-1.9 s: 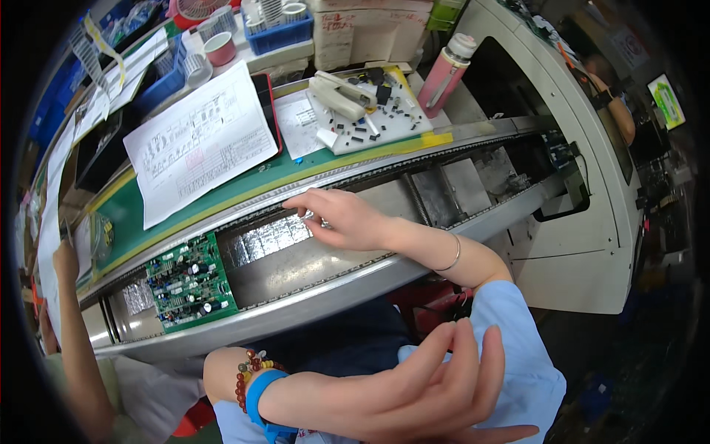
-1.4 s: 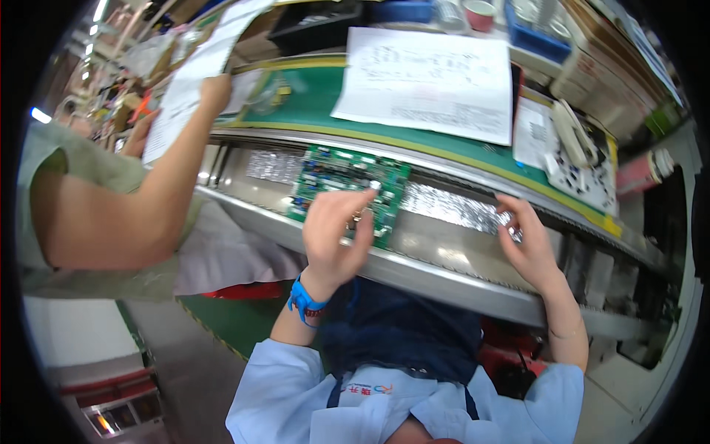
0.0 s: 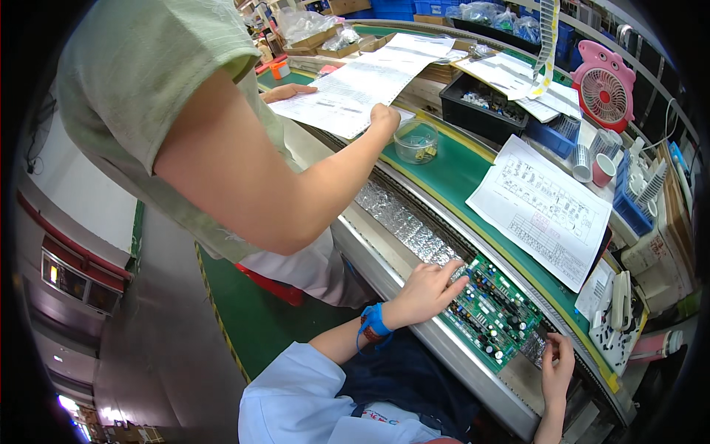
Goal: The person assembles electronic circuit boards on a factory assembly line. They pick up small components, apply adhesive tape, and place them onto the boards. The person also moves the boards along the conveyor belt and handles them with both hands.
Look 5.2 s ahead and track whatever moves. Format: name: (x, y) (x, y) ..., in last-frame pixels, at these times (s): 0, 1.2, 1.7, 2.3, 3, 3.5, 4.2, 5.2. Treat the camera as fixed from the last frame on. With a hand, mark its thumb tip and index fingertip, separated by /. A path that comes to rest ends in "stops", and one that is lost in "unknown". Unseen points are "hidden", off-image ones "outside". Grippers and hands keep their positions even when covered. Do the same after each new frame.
green circuit board: (491, 312) (472, 295) stops
left hand: (462, 282)/(461, 264) (428, 257)/(437, 244) (426, 256)/(435, 244) unknown
right hand: (549, 348)/(550, 339) (540, 350)/(538, 347) (537, 349)/(535, 346) (534, 348)/(531, 345) (532, 347)/(529, 344) stops

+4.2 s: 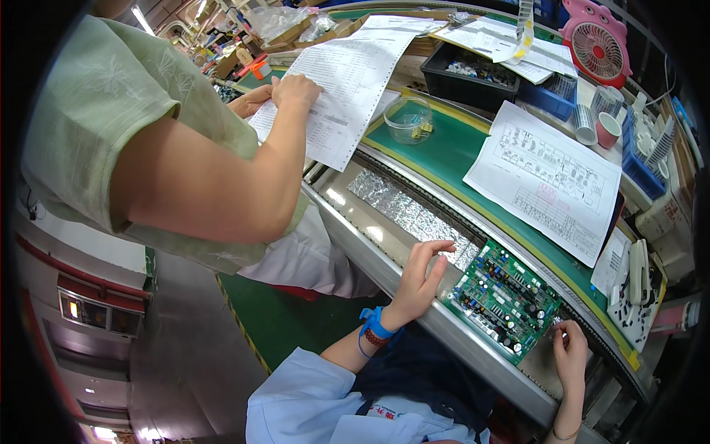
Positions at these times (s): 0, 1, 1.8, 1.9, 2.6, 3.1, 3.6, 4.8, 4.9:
right hand: (560, 333)/(558, 330) (559, 334)/(557, 331) (548, 346)/(545, 341) (548, 346)/(545, 341) (548, 350)/(544, 343) (549, 348)/(545, 341) (546, 349)/(544, 340) (541, 354)/(538, 345) (541, 354)/(538, 345)

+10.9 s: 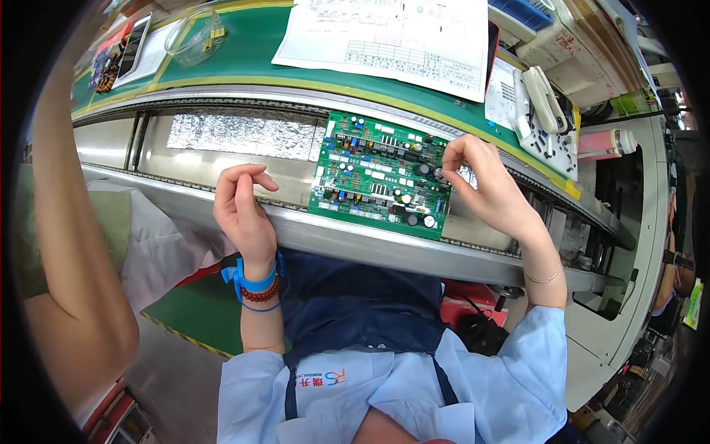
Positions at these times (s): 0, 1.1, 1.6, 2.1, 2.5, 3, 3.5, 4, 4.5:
printed circuit diagram sheet: (386, 37) (386, 37) (386, 37) (386, 37) (386, 37) (386, 37) (386, 37) (383, 11) outside
left hand: (243, 177)/(260, 167) (241, 179)/(257, 168) (241, 178)/(259, 168) (242, 177)/(259, 167) (243, 176)/(260, 166) (249, 173)/(264, 166) (255, 170)/(270, 163) stops
right hand: (451, 178)/(451, 165) (446, 176)/(438, 157) (449, 175)/(433, 154) (444, 214)/(424, 203) (428, 222)/(424, 217) (424, 227)/(421, 219) (444, 188)/(436, 174) (430, 70)/(413, 49) (450, 60)/(434, 40)

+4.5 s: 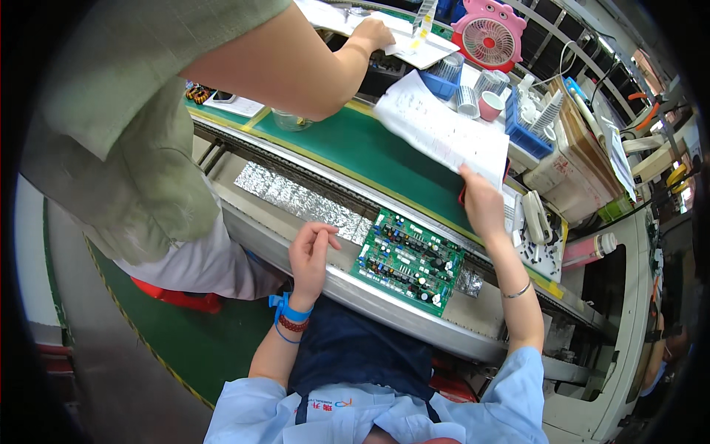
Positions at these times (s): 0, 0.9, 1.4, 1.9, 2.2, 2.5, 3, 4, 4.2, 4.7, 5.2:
printed circuit diagram sheet: (446, 129) (434, 149) stops
right hand: (470, 185)/(462, 168) (479, 257)/(474, 248) (478, 262)/(473, 254) (473, 263)/(470, 255) (471, 264)/(468, 256) (471, 264)/(469, 256) (475, 262)/(469, 257) stops

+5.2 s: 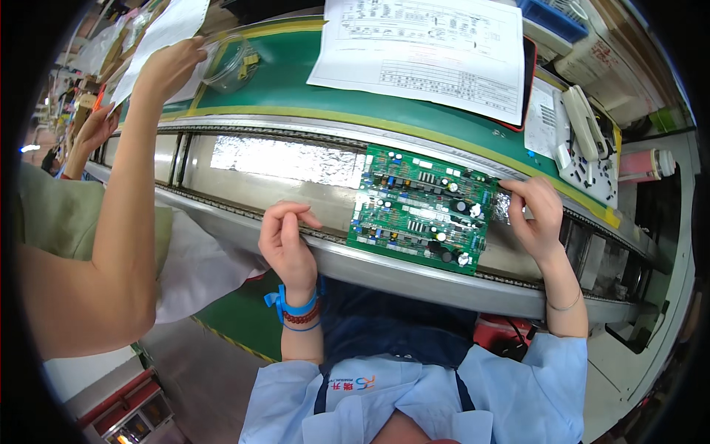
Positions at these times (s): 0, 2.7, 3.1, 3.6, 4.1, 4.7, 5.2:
right hand: (514, 195)/(507, 185) (477, 246)/(501, 251) (477, 246)/(499, 250) (475, 251)/(454, 238) (476, 251)/(462, 244) (477, 254)/(460, 249) (480, 238)/(464, 219)

